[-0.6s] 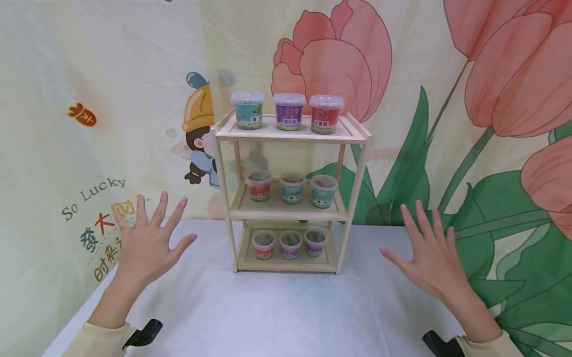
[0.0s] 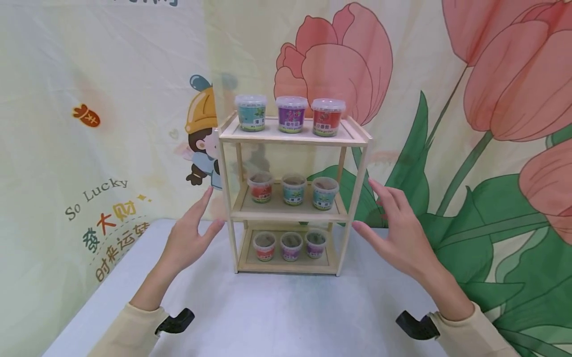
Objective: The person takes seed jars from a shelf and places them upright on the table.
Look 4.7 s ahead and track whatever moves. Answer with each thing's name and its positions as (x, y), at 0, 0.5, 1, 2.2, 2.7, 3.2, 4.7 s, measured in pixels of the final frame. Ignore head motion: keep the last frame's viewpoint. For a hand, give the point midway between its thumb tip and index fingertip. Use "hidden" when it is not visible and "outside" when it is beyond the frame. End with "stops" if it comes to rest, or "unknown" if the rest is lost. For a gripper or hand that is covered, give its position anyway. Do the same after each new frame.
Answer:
teal-label seed jar: (251, 113) (251, 113) (251, 113) (249, 113) (247, 114) (245, 115) (267, 202)
left hand: (214, 205) (226, 201) stops
right hand: (362, 204) (312, 164) (270, 119) (240, 106) (242, 111) (240, 112) (262, 207)

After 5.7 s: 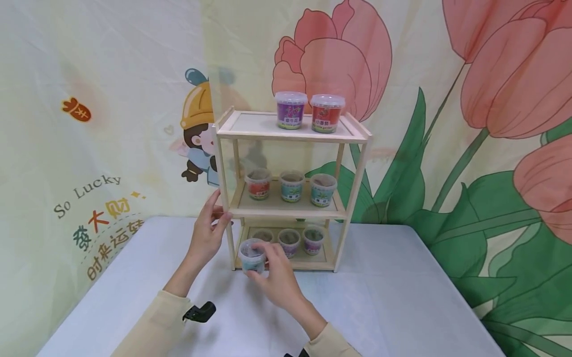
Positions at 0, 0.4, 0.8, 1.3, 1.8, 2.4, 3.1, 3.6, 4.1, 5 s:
teal-label seed jar: (253, 256) (245, 268) (242, 275) stops
right hand: (247, 261) (239, 272) (235, 279) (236, 282) (243, 282) (264, 255) (293, 144) (293, 112) (289, 105) (282, 109)

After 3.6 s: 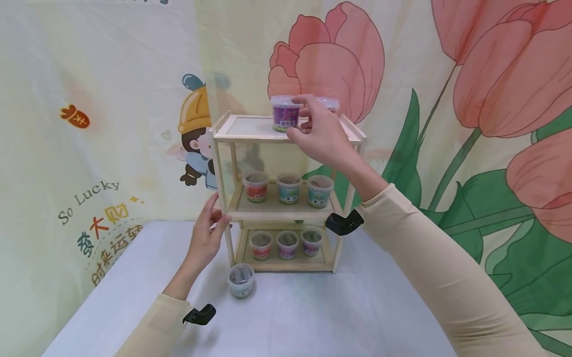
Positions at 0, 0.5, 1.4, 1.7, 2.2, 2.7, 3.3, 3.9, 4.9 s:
purple-label seed jar: (286, 113) (285, 113) (282, 115) (280, 116) (278, 113) (286, 134) (290, 170) (285, 212) (275, 248)
right hand: (288, 115) (284, 108) (278, 112) (275, 113) (274, 113) (283, 135) (288, 172) (280, 216) (271, 254)

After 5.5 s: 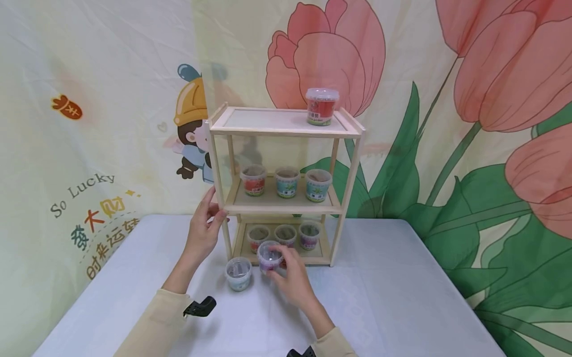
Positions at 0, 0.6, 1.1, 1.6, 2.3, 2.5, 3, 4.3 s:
purple-label seed jar: (270, 257) (268, 268) stops
right hand: (266, 262) (263, 271) (264, 275) (271, 273) (296, 210) (310, 176) (335, 103) (314, 103)

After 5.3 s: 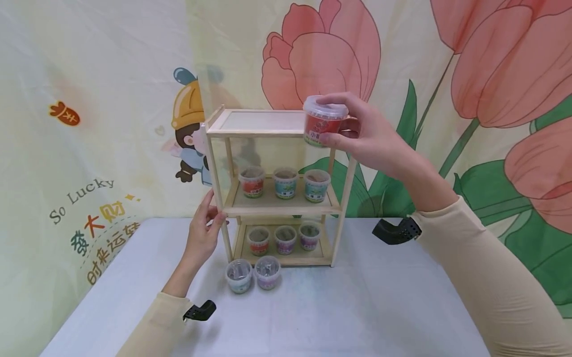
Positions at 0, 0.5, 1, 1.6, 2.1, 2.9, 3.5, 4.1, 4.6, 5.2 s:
red-label seed jar: (324, 121) (320, 188) (314, 228) (305, 248) (299, 260) (295, 271) (295, 272) stops
right hand: (318, 120) (315, 190) (310, 233) (301, 253) (295, 265) (291, 276) (295, 275) (289, 245) (265, 204) (254, 192)

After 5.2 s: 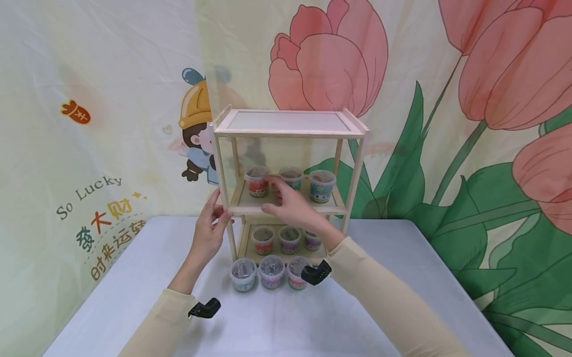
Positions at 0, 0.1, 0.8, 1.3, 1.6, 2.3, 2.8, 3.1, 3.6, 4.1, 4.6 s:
red-label seed jar: (257, 182) (257, 182) (256, 182) (254, 184) (254, 184) (253, 187) (255, 194) (272, 203) (314, 227) (332, 250) (329, 263)
right hand: (260, 191) (258, 190) (252, 182) (250, 184) (249, 185) (247, 187) (249, 196) (267, 208) (309, 231) (328, 255) (324, 269)

